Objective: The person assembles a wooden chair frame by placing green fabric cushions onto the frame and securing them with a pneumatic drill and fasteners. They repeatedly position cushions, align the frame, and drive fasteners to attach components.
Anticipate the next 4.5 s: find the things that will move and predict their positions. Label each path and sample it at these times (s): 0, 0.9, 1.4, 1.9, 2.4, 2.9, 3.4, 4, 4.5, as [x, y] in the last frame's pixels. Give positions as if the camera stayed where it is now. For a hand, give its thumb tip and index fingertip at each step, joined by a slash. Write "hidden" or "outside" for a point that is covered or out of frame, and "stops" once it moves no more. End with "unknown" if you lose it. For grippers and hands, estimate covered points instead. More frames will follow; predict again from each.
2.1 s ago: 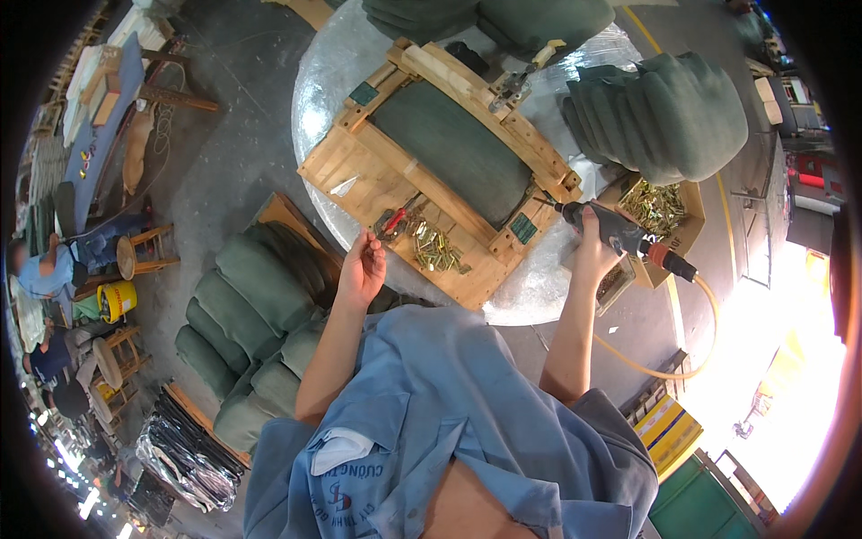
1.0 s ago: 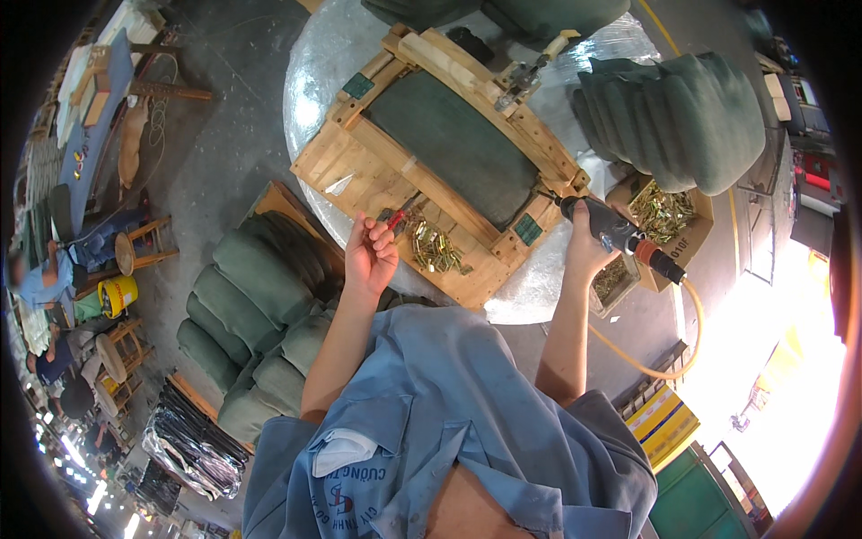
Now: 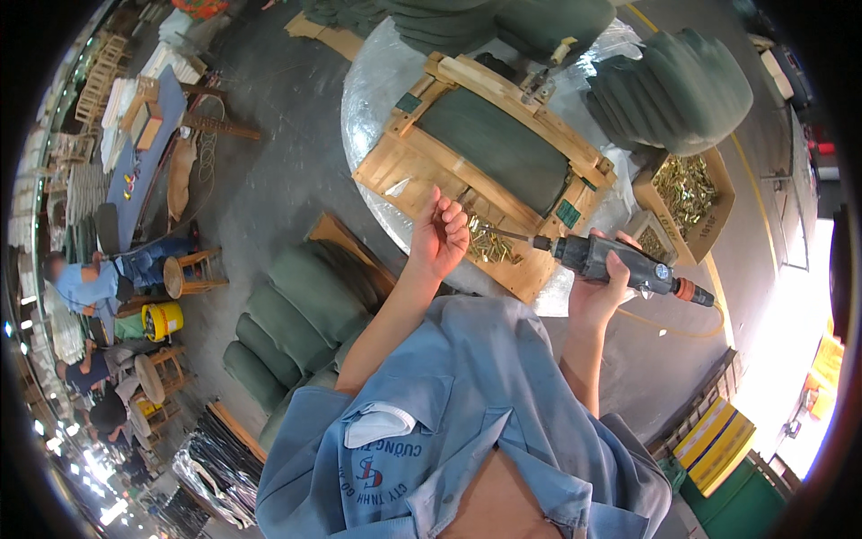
pneumatic drill with orange collar: [622, 265] [608, 296] [592, 304] [577, 297] [581, 274] [574, 133] [513, 63] [498, 60] [471, 47]
left hand: [428, 188]/[438, 208] [467, 226]/[481, 229] [426, 260]/[428, 259] [437, 269]/[443, 270] [442, 253]/[446, 256] [436, 122]/[439, 111] [444, 121]/[450, 106] [449, 123]/[454, 105] [452, 125]/[456, 106]
right hand: [612, 256]/[621, 232] [596, 280]/[607, 260] [573, 291]/[588, 272] [556, 289]/[568, 268] [559, 265]/[569, 247] [529, 122]/[559, 101] [472, 66]/[496, 45] [462, 68]/[479, 46] [438, 64]/[449, 43]

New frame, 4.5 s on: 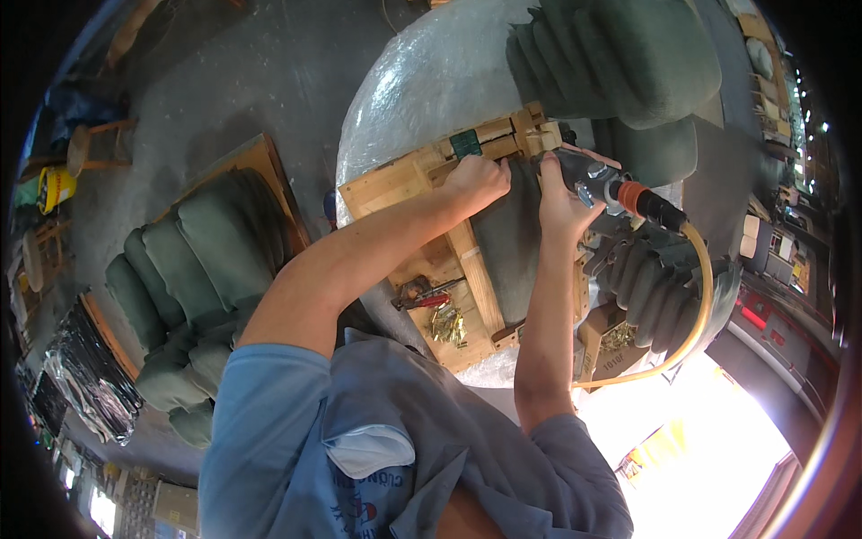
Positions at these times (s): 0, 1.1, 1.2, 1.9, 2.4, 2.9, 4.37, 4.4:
pneumatic drill with orange collar: [601, 182] [564, 395] [562, 389] [540, 342] [537, 354] [524, 351] [589, 323] [601, 331]
left hand: [484, 182]/[502, 161] [433, 290]/[452, 270] [438, 296]/[456, 275] [416, 304]/[423, 303] [429, 310]/[431, 307] [423, 333]/[415, 329] [442, 234]/[439, 227] [445, 234]/[441, 227]
right hand: [549, 154]/[584, 149] [545, 386]/[574, 362] [541, 383]/[570, 357] [545, 345]/[544, 313] [549, 355]/[552, 325] [524, 354]/[541, 323] [586, 315]/[601, 303] [590, 313]/[608, 302]

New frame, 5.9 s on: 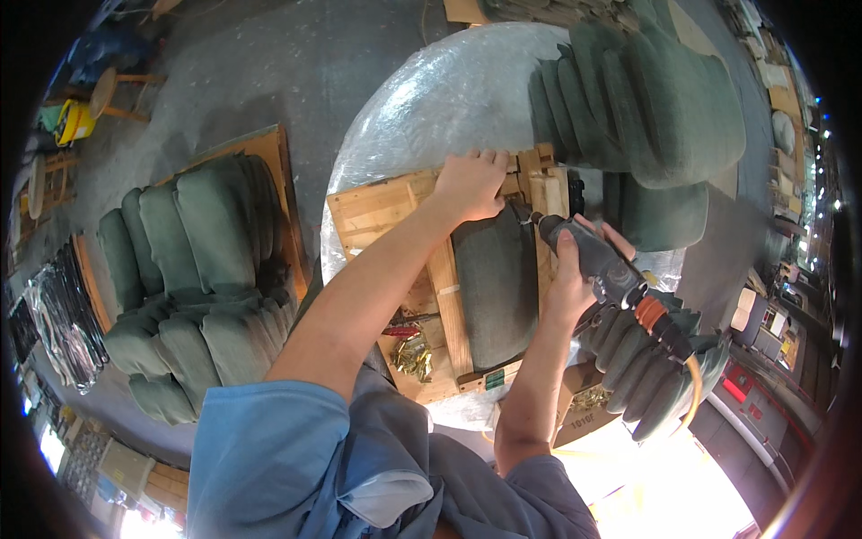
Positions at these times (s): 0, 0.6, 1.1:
pneumatic drill with orange collar: [606, 271] [601, 354] [478, 440]
left hand: [495, 201]/[498, 154] [474, 178]/[473, 144] unknown
right hand: [565, 232]/[607, 228] [569, 313]/[613, 314] [497, 451]/[493, 432]

